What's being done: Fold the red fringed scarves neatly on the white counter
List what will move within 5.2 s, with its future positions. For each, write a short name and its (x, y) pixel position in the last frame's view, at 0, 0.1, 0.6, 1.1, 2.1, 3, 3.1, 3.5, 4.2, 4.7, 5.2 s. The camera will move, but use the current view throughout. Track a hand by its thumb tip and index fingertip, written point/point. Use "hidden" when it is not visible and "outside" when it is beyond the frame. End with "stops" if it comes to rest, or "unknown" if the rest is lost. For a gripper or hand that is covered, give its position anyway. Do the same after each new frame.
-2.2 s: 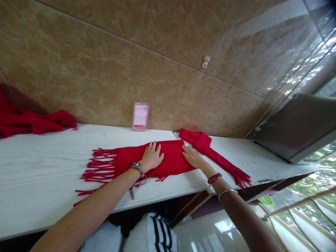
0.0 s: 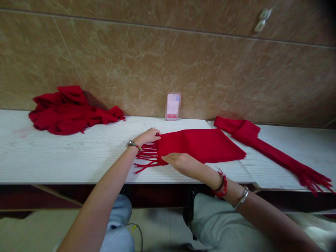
red fringed scarf: (194, 145) (195, 145) (194, 145) (211, 141) (189, 147) (182, 153) (181, 152) (183, 151) (184, 149) stops
left hand: (160, 137)/(160, 138) (160, 137)/(160, 136) (160, 136)/(161, 132) (200, 102)/(202, 108) (176, 152)/(176, 141) (179, 143)/(177, 133) (179, 144)/(176, 133) (181, 147)/(181, 135) (181, 151)/(177, 137) (180, 150)/(177, 137) (179, 170)/(182, 148)
right hand: (172, 162)/(162, 159) (170, 162)/(161, 159) (161, 159)/(160, 159) (234, 132)/(229, 122) (226, 135)/(218, 134) (190, 135)/(184, 132) (186, 138)/(182, 133) (197, 135)/(191, 131) (208, 143)/(208, 146) unknown

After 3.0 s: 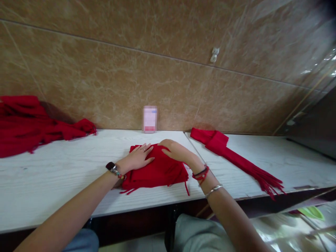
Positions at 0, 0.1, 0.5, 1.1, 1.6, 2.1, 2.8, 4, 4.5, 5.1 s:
red fringed scarf: (158, 169) (156, 169) (159, 167) (158, 166) (158, 165) (157, 164) (156, 162) (146, 160) (123, 161) (105, 162)
left hand: (154, 159)/(154, 148) (154, 160)/(153, 148) (155, 163)/(156, 150) (155, 168)/(154, 152) (154, 168)/(153, 152) (152, 191)/(157, 164) (137, 180)/(154, 168) (125, 156)/(130, 146) unknown
right hand: (164, 150)/(159, 147) (161, 153)/(158, 147) (172, 149)/(166, 146) (181, 158)/(181, 161) unknown

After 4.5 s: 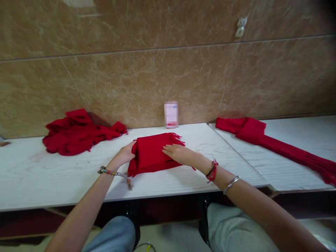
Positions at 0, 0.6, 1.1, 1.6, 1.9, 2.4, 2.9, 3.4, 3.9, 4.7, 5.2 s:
red fringed scarf: (155, 153) (140, 155) (134, 158) (126, 157) (129, 157) (128, 157) (125, 157) (128, 156) (121, 157) stops
right hand: (172, 154)/(163, 152) (196, 142)/(186, 139) (187, 148)/(180, 145) (177, 139)/(176, 139) (182, 139)/(182, 139) (186, 135)/(186, 135) (190, 150)/(185, 143) (200, 149)/(192, 148) (193, 153)/(188, 143) (200, 154)/(198, 156) (196, 144)/(192, 143)

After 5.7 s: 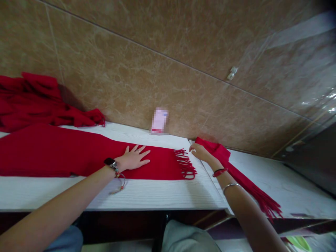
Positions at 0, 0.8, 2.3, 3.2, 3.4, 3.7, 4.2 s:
red fringed scarf: (87, 155) (96, 155) (111, 153) (126, 152) (128, 152) (128, 152) (121, 151)
left hand: (149, 161)/(150, 151) (159, 157)/(160, 150) unknown
right hand: (192, 151)/(188, 152) (184, 152)/(181, 154) (188, 167)/(189, 171) (193, 176)/(191, 178) (199, 175)/(201, 179) (193, 174)/(190, 175) (193, 170)/(191, 174)

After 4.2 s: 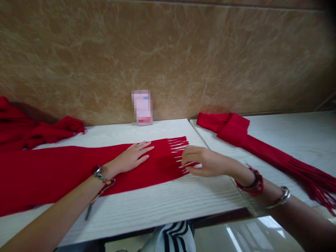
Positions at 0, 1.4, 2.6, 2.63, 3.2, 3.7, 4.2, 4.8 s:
red fringed scarf: (79, 169) (67, 175) (68, 173) (69, 173) (69, 173) (66, 174) (69, 172) (59, 174)
left hand: (149, 156)/(154, 148) (158, 171)/(166, 159) stops
right hand: (188, 166)/(187, 170) (183, 151)/(176, 138) (175, 153)/(172, 147) (176, 152)/(173, 148) (178, 161)/(170, 146) (183, 162)/(176, 162) (195, 164)/(193, 171) (185, 153)/(183, 157)

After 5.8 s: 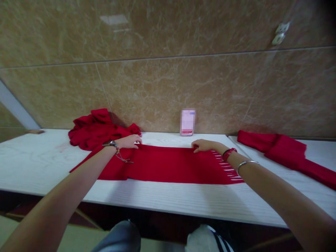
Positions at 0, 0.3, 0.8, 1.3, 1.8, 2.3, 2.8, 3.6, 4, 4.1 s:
red fringed scarf: (148, 163) (147, 162) (142, 169) stops
left hand: (139, 147)/(141, 146) (131, 150)/(132, 146) (113, 153)/(112, 154) (108, 170)/(114, 166) (176, 174)/(181, 165) (176, 175)/(180, 164) (189, 173)/(191, 163) (200, 170)/(200, 160) (203, 172)/(204, 162) (203, 173)/(205, 161)
right hand: (195, 152)/(194, 151) (197, 152)/(195, 151) (211, 163)/(206, 164) (215, 179)/(203, 174) (219, 179)/(202, 176) (224, 177)/(207, 173) (203, 169)/(196, 158) (231, 166)/(223, 166) (256, 170)/(249, 174) (257, 168)/(251, 173)

